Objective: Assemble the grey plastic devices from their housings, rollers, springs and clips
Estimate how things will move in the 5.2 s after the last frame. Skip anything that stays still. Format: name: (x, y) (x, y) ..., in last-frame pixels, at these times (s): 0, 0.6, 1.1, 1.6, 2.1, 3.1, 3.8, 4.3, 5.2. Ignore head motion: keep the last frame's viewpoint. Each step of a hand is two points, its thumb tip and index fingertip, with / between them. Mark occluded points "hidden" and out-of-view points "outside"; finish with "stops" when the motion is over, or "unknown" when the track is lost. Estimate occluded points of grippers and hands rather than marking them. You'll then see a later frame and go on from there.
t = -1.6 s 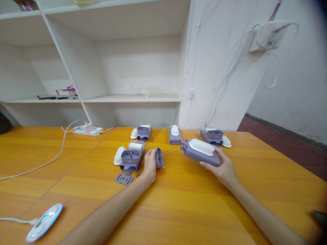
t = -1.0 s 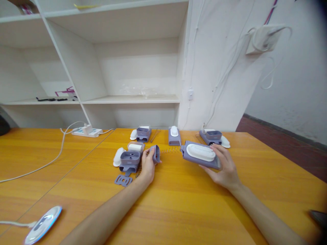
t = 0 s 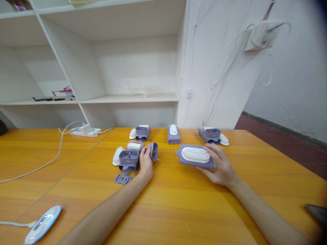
grey housing with white brush: (197, 157) (194, 157) (190, 161) (189, 161) (188, 160) (187, 162) (187, 165) stops
grey end cap: (154, 152) (161, 154) (165, 156) (165, 157) (164, 157) (165, 159) (166, 161) (166, 160) (172, 157)
metal coil spring: (168, 151) (170, 154) (171, 157) hidden hidden hidden hidden hidden hidden
left hand: (151, 146)/(151, 146) (160, 148)/(159, 146) (163, 150)/(163, 148) (165, 152)/(164, 147) (164, 151)/(163, 148) (166, 153)/(165, 149) (168, 153)/(167, 151) (168, 152)/(169, 151) (174, 160)/(174, 152)
right hand: (201, 166)/(204, 149) (199, 166)/(201, 150) (196, 170)/(196, 152) (194, 170)/(195, 153) (193, 169)/(194, 152) (191, 172)/(191, 154) (191, 175)/(189, 156) (188, 174)/(188, 156) (189, 177)/(187, 158)

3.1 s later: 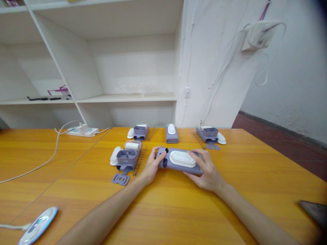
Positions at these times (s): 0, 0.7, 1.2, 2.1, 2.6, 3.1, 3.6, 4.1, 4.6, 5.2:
grey housing with white brush: (184, 161) (184, 164) (183, 164) (183, 165) (198, 164) (232, 174) (241, 171) (241, 171) (217, 172) (203, 177)
grey end cap: (163, 158) (163, 160) (164, 159) (170, 156) (189, 156) (215, 155) (217, 153) (220, 151) (191, 161) (198, 190)
left hand: (164, 152)/(163, 148) (166, 152)/(165, 150) (166, 152)/(167, 150) (172, 159)/(172, 152) (175, 165)/(178, 163) (175, 167)/(177, 164) (175, 167)/(178, 164) (178, 173)/(179, 172) (177, 169)/(178, 163) (181, 174)/(181, 173)
right hand: (189, 171)/(188, 153) (188, 173)/(187, 155) (186, 173)/(185, 155) (187, 176)/(184, 157) (196, 168)/(194, 162) (221, 161)/(219, 155) (204, 156)/(205, 149) (197, 159)/(197, 152) (201, 169)/(193, 163) (189, 170)/(202, 168)

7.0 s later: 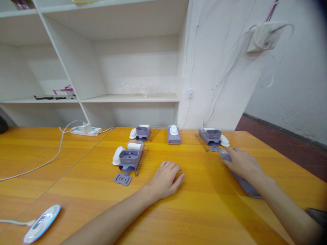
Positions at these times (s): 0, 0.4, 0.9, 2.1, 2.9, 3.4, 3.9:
grey end cap: (254, 193) (263, 192) stops
grey slotted housing: (130, 165) (130, 165) (130, 165) (130, 165) (130, 165) (130, 165) (135, 157)
grey end cap: (129, 157) (129, 157) (129, 157) (129, 157) (154, 159) (164, 158) (154, 156)
white roller: (134, 146) (134, 146) hidden (170, 152) stops
left hand: (183, 177)/(182, 174) (183, 179)/(181, 176) (154, 149)/(146, 140) (174, 152)/(165, 145) (163, 158)/(155, 149) (176, 159)/(168, 147) (151, 148)/(144, 143)
right hand: (224, 157)/(223, 148) (189, 176)/(187, 163) unknown

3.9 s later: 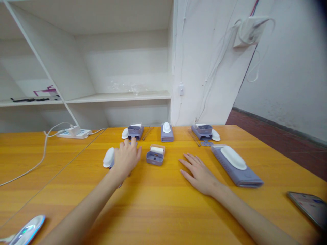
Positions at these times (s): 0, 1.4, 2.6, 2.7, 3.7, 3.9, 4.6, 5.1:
grey slotted housing: (121, 159) (181, 161) (168, 156) stops
white roller: (157, 150) (157, 150) (146, 147) (146, 147) hidden hidden hidden (144, 139)
metal coil spring: (134, 162) (134, 162) (123, 159) hidden hidden hidden (123, 165) (123, 165)
left hand: (142, 147)/(134, 142) (186, 168)/(188, 153) (143, 145)/(141, 145) (144, 145)/(142, 145) (148, 145)/(143, 143) (148, 144)/(144, 143) (145, 141)/(147, 140) (146, 141)/(146, 137)

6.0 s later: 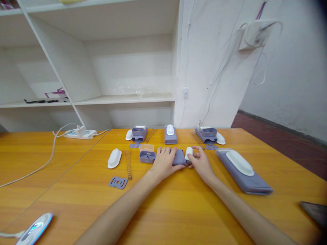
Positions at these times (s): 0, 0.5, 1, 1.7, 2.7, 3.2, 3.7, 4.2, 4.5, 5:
right hand: (188, 154)/(191, 148) (185, 156)/(186, 147) (187, 158)/(186, 148) (183, 168)/(185, 149) (184, 161)/(186, 149) (190, 154)/(188, 148) (194, 152)/(191, 148) (184, 159)/(182, 153) (182, 161)/(181, 153) (199, 152)/(199, 148)

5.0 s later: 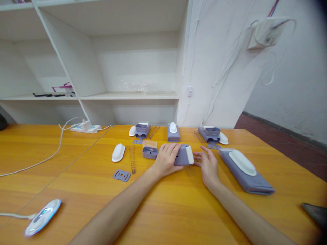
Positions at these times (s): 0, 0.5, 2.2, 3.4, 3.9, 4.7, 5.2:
grey slotted housing: (177, 155) (177, 154) (175, 155) (180, 161) (179, 159) (179, 157) (176, 159)
clear plastic cover: (150, 144) (150, 144) (199, 155) (193, 158) (195, 162) (195, 159) hidden
left hand: (184, 165)/(182, 145) (187, 166)/(184, 148) (187, 168)/(179, 149) (194, 174)/(186, 151) (186, 167)/(181, 155) (180, 163)/(177, 152) (157, 156)/(158, 151)
right hand: (202, 150)/(201, 146) (205, 150)/(206, 144) (200, 146)/(201, 141) (188, 153)/(188, 148) (184, 166)/(182, 152) (187, 162)/(186, 152) (188, 168)/(181, 158)

